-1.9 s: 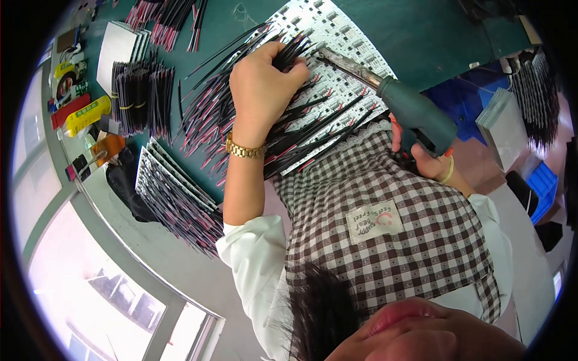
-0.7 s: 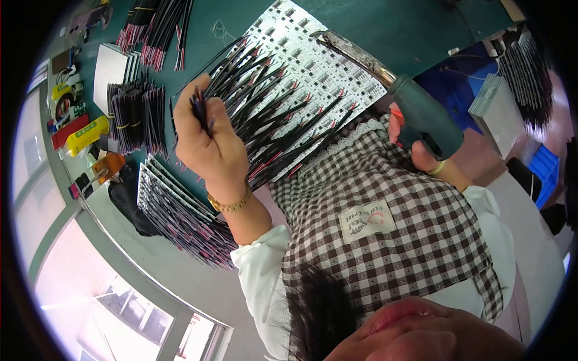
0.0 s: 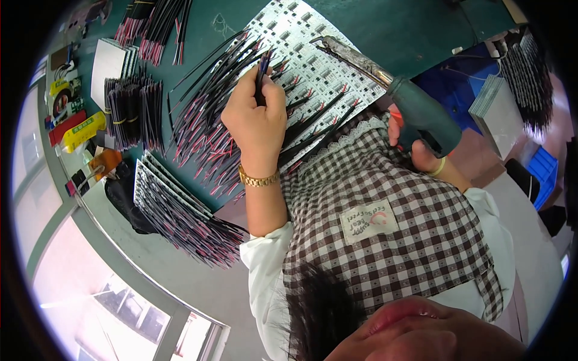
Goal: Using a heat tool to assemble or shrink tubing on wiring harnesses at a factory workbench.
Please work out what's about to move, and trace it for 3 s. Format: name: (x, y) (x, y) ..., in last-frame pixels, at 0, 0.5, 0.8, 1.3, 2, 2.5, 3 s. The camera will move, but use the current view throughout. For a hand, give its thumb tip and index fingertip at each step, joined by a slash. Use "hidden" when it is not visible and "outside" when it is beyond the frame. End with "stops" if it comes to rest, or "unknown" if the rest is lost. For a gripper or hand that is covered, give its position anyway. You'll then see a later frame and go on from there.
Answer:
green soldering gun: (411, 101) (411, 100) (395, 107) (388, 108) (392, 107) (404, 104) (412, 105)
small bunch of black and red wires: (262, 77) (255, 74) (272, 74) (272, 76) (271, 69) (269, 72) (252, 87)
left hand: (269, 81)/(262, 76) (273, 71)/(266, 71) (284, 74)/(274, 73) (285, 78)/(275, 77) (285, 76)/(276, 77) (284, 78)/(274, 78) (252, 88)/(240, 76)
right hand: (409, 142)/(391, 109) (408, 143)/(391, 114) (396, 152)/(380, 112) (393, 157)/(384, 139) (400, 154)/(386, 125) (405, 157)/(390, 122) (414, 157)/(391, 111)

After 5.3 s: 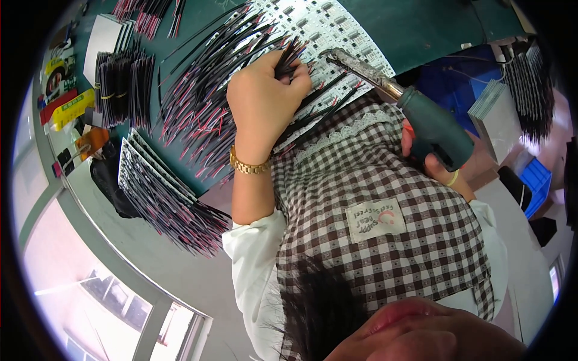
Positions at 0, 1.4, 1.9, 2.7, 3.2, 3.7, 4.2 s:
green soldering gun: (421, 110) (433, 112) (419, 118) (415, 109) (413, 109) (415, 105) (411, 102)
small bunch of black and red wires: (286, 60) (273, 75) (297, 73) (294, 69) (296, 64) (293, 65) hidden
left hand: (299, 69)/(292, 66) (288, 74)/(279, 71) (305, 83)/(297, 77) (304, 82)/(296, 80) (302, 76)/(294, 72) (303, 77)/(295, 74) unknown

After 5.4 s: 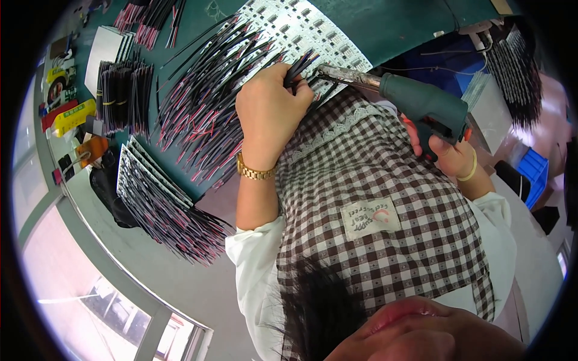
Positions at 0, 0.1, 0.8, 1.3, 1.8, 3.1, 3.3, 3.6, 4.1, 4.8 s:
green soldering gun: (406, 94) (410, 92) (406, 64) (405, 48) (512, 50) (475, 51) (445, 98) (419, 116) (414, 118) (413, 121)
small bunch of black and red wires: (295, 70) (295, 70) (294, 69) (290, 73) (292, 78) (317, 106) (318, 111) (313, 114) (310, 109) (312, 109)
left hand: (296, 84)/(289, 80) (297, 84)/(290, 79) (296, 83)/(288, 78) (292, 87)/(284, 80) (298, 86)/(286, 81) (302, 110)/(313, 83) (297, 114)/(311, 85) (298, 113)/(310, 85) (301, 107)/(310, 83) (305, 105)/(313, 83)
right hand: (428, 139)/(406, 119) (427, 138)/(409, 122) (444, 92)/(419, 99) (447, 62)/(413, 77) (517, 95)/(489, 59) (460, 90)/(450, 56) (432, 139)/(420, 104) (417, 156)/(407, 126) (411, 155)/(409, 136) (412, 152)/(405, 138)

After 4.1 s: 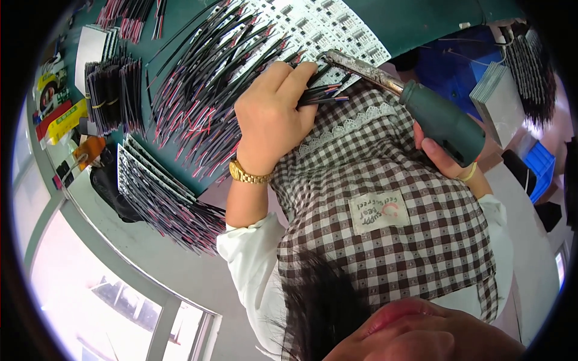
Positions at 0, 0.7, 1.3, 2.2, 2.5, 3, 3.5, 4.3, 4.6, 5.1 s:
green soldering gun: (425, 106) (425, 111) (441, 113) (425, 110) (445, 102) (432, 97) (440, 99) (433, 77) (428, 60) (458, 55)
small bunch of black and red wires: (314, 96) (316, 95) (322, 95) (325, 100) (325, 100) (319, 98) (317, 104) (315, 105) (316, 107) (315, 111)
left hand: (304, 93)/(314, 68) (309, 91)/(317, 67) (311, 95)/(320, 69) (311, 98)/(321, 69) (311, 98)/(321, 71) (307, 96)/(317, 71) (297, 100)/(317, 74) (300, 102)/(323, 71) (303, 99)/(320, 76) (303, 98)/(324, 74)
right hand: (420, 145)/(419, 124) (422, 143)/(416, 129) (433, 147)/(430, 124) (424, 147)/(421, 132) (434, 141)/(430, 108) (419, 135)/(414, 101) (424, 136)/(420, 99) (446, 125)/(435, 94) (449, 111)/(442, 91) (465, 110)/(444, 75)

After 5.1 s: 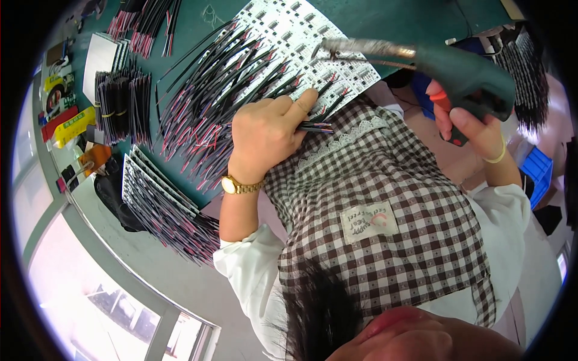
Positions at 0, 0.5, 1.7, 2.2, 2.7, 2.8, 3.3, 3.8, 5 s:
green soldering gun: (439, 65) (468, 51) (431, 38) (431, 74) (433, 98) (436, 109) (431, 136) (426, 132) (430, 102)
small bunch of black and red wires: (311, 127) (307, 121) (321, 124) (334, 146) (316, 119) (317, 124) (321, 126) (317, 123) (303, 109)
left hand: (299, 115)/(318, 93) (298, 113)/(311, 91) (311, 120)/(314, 103) (322, 128)/(324, 115) (320, 109)/(314, 104) (321, 107)/(313, 105) (324, 110)/(318, 109) (321, 109)/(314, 107) (312, 110)/(304, 100)
right hand: (448, 116)/(428, 86) (461, 95)/(440, 60) (418, 71)/(415, 47) (412, 106)/(406, 77) (416, 132)/(409, 100) (417, 143)/(409, 112) (426, 161)/(421, 146) (426, 155)/(421, 146) (445, 143)/(425, 122)

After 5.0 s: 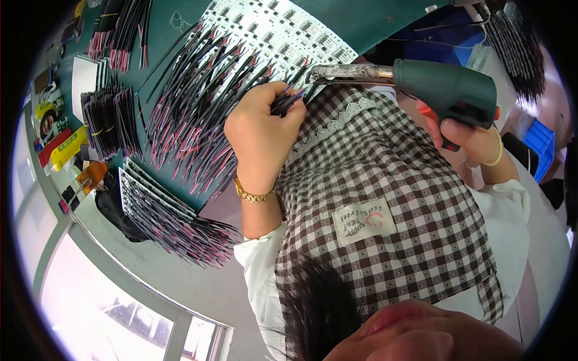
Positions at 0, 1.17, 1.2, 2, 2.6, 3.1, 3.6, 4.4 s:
green soldering gun: (423, 81) (432, 55) (439, 53) (445, 88) (444, 106) (444, 107) (426, 117) (433, 116)
small bunch of black and red wires: (285, 103) (292, 104) (291, 103) (293, 84) (303, 79) (295, 84) (294, 79) (295, 78)
left hand: (294, 102)/(284, 92) (298, 98)/(289, 92) (297, 98)/(289, 92) (297, 86)/(289, 78) (309, 80)/(302, 74) (301, 80)/(291, 77) (305, 79)/(298, 73) (307, 77)/(298, 70)
right hand: (443, 127)/(419, 104) (440, 101)/(424, 84) (449, 100)/(427, 79) (436, 124)/(418, 94) (435, 143)/(422, 105) (434, 144)/(419, 104) (417, 147)/(410, 118) (418, 148)/(415, 124)

